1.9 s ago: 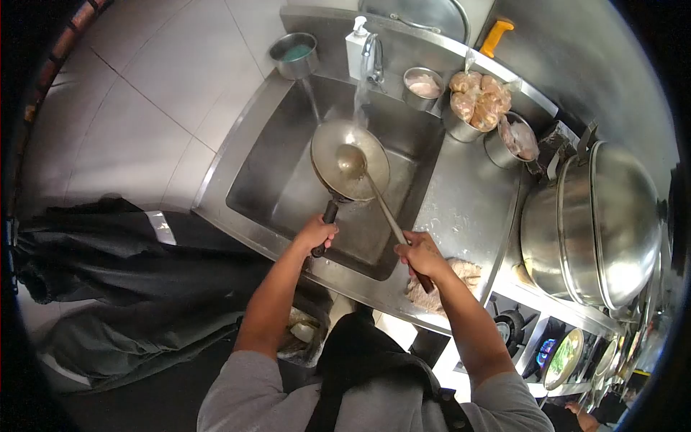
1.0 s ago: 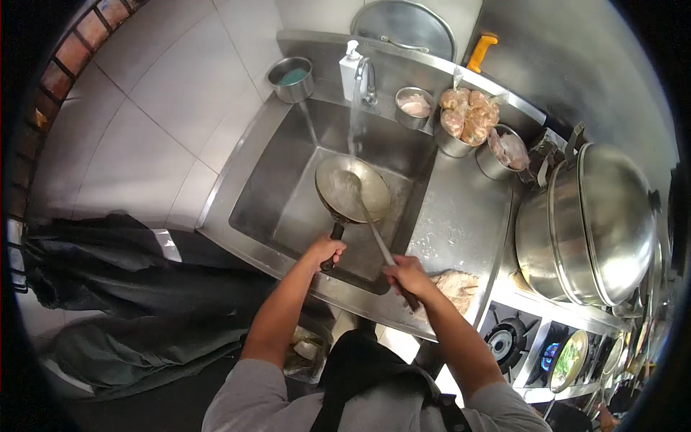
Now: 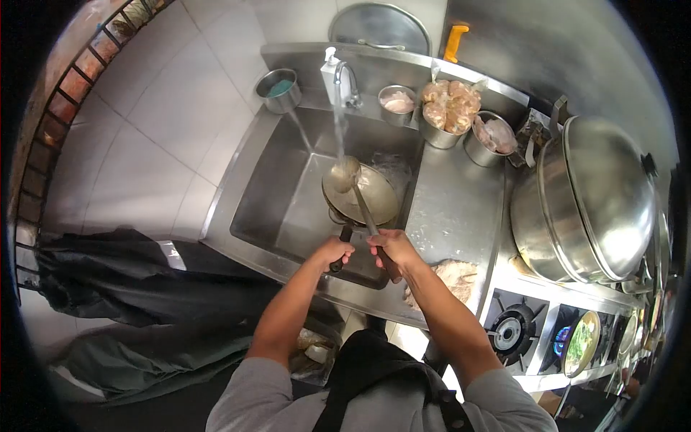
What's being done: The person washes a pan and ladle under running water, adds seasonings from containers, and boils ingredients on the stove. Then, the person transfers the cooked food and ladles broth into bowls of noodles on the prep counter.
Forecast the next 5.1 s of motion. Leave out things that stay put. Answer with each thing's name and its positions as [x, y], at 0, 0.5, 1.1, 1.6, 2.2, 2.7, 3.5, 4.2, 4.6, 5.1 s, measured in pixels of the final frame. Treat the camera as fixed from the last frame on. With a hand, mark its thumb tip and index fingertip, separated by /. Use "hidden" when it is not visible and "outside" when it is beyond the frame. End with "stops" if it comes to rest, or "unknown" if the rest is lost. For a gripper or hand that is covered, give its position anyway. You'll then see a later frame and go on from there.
empty steel pan with black handle: [362, 199] [342, 179] [308, 167] [279, 180] [281, 162] [270, 160] [451, 283] [519, 343] [518, 335] [519, 335]
long steel ladle: [364, 211] [386, 201] [387, 166] [372, 184] [379, 180] [378, 196] [644, 337] [663, 237] [651, 231] [647, 244]
left hand: [355, 247]/[348, 252] [324, 246]/[319, 244] [300, 241]/[294, 244] [282, 260]/[275, 261] [274, 262]/[261, 251] [266, 269]/[254, 256] [427, 385]/[421, 380] [476, 405]/[476, 401] [479, 396]/[472, 394] [470, 401]/[465, 394]
right hand: [370, 240]/[372, 244] [399, 243]/[400, 238] [397, 238]/[403, 222] [381, 243]/[389, 221] [384, 239]/[389, 228] [394, 241]/[395, 228] [609, 401]/[619, 376] [655, 279]/[658, 271] [649, 263]/[649, 259] unknown

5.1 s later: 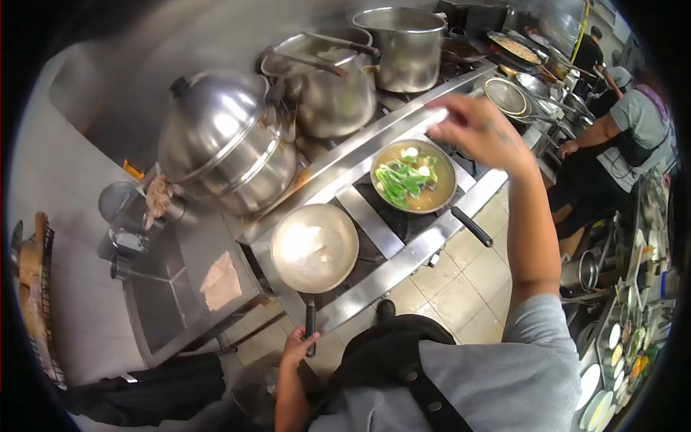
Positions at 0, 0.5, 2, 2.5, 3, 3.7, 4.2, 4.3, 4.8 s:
empty steel pan with black handle: [314, 251] [315, 252] [472, 128] stops
long steel ladle: [306, 62] [306, 62] [306, 62] [306, 62] [289, 59] [411, 152] [456, 208] [460, 211] [476, 205]
left hand: [318, 334]/[312, 333] [355, 337]/[349, 336] [384, 343]/[382, 347] [363, 297]/[357, 297] [341, 290]/[336, 285] [364, 278]/[359, 271] [419, 301]/[408, 295] [420, 309]/[408, 305] [414, 321]/[401, 319]
right hand: [435, 132]/[434, 110] [393, 315]/[395, 309] [496, 176]/[498, 179] [433, 98]/[440, 78] [309, 74]/[313, 68] [462, 253]/[461, 245] [500, 274]/[503, 276] [502, 272]/[505, 275] [509, 246]/[510, 251]

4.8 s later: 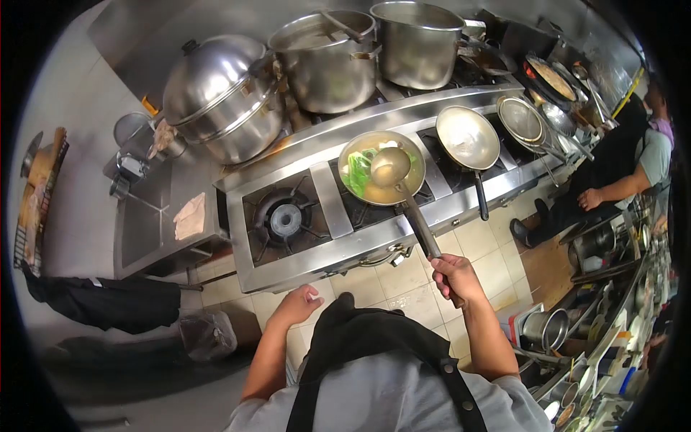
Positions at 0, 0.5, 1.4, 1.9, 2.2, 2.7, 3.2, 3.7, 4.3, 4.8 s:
long steel ladle: [412, 207] [406, 175] [399, 174] [319, 219] [344, 191] [419, 107] [417, 175] [483, 295] [503, 369] [517, 385]
left hand: [322, 301]/[314, 295] [305, 281]/[299, 271] [310, 244]/[303, 219] [283, 239]/[283, 210] [187, 286]/[237, 246] [137, 317]/[151, 272] [361, 284]/[378, 263] [443, 336]/[451, 328] [478, 411]/[483, 404] outside/[494, 426]
right hand: [433, 262]/[433, 268] [418, 250]/[420, 255] [412, 262]/[415, 265] [386, 305]/[381, 298] [386, 279]/[383, 276] [401, 256]/[416, 239] [368, 290]/[374, 284] outside outside outside

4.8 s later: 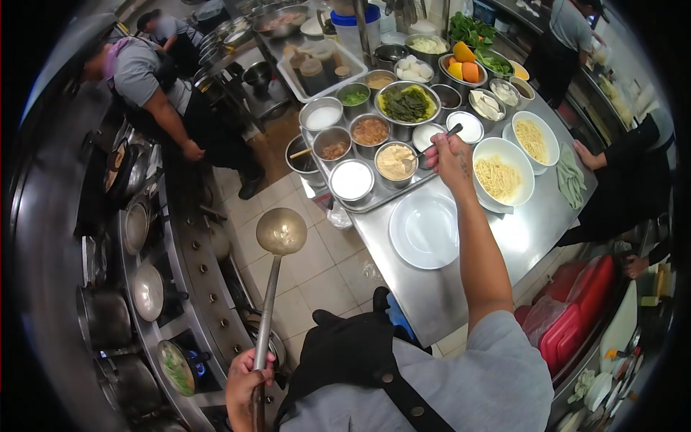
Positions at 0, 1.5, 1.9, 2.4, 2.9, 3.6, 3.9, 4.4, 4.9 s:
long steel ladle: [270, 292] [281, 294] [282, 293] [255, 308] [178, 357] [168, 387] [169, 386] [159, 375] [165, 366]
small seasoning spoon: [426, 149] [369, 167] [332, 180] [403, 132] hidden hidden hidden hidden hidden
left hand: [267, 375]/[270, 360] [290, 382]/[290, 367] [290, 383]/[291, 367] [269, 391]/[269, 376] [208, 406]/[209, 395] [238, 413]/[237, 408] [275, 424]/[282, 422] [322, 418]/[328, 415] [303, 416]/[307, 414]
right hand: [439, 135]/[432, 143] [386, 146]/[380, 154] [359, 152]/[352, 160] [406, 113]/[408, 122] [286, 219]/[299, 197] [197, 393]/[198, 388] [192, 389]/[194, 384] [184, 376]/[185, 370] [190, 364]/[189, 358]

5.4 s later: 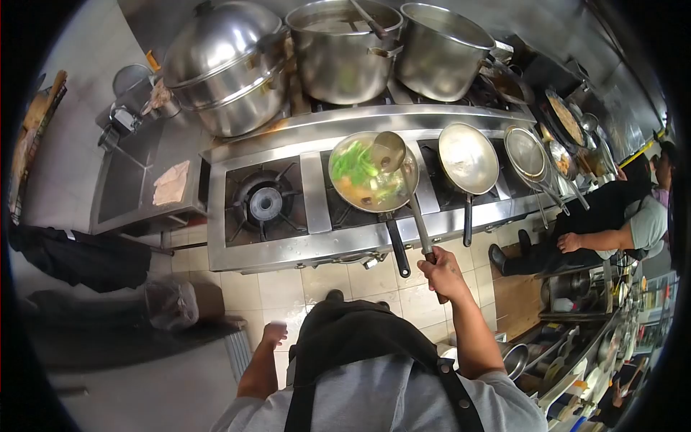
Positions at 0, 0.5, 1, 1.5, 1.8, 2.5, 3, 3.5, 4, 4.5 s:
long steel ladle: [410, 194] [415, 201] [404, 214] [413, 202] [416, 196] [402, 207] [406, 211] [411, 213] [406, 212] [413, 206]
right hand: [421, 262]/[423, 260] [433, 259]/[440, 253] [430, 256]/[423, 254] [425, 264]/[424, 260] [430, 266]/[437, 266] [424, 258]/[419, 255] [435, 253]/[427, 253] [449, 257]/[436, 255] [442, 261]/[427, 259] [426, 273]/[425, 270]

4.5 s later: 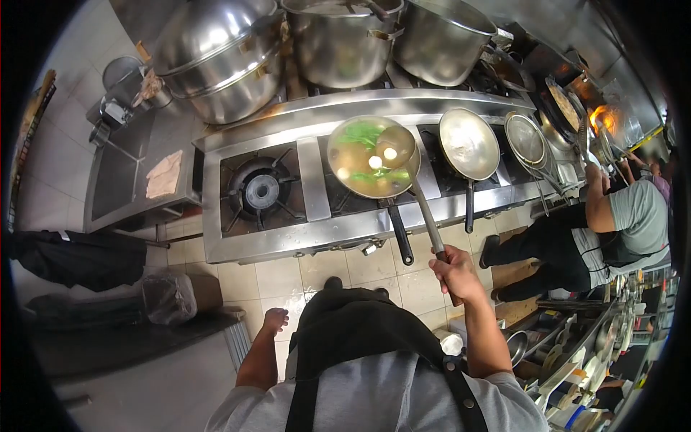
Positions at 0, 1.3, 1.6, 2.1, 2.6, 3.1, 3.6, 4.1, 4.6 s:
long steel ladle: [418, 192] [410, 189] [416, 180] [415, 180] [425, 171] [421, 180] [423, 184] [424, 185] [417, 187]
right hand: [432, 261]/[431, 257] [428, 260]/[427, 258] [435, 259]/[442, 252] [434, 261]/[439, 254] [446, 240]/[451, 225] [436, 240]/[439, 243] [453, 236]/[445, 232] [457, 243]/[446, 239] [442, 253]/[437, 249]

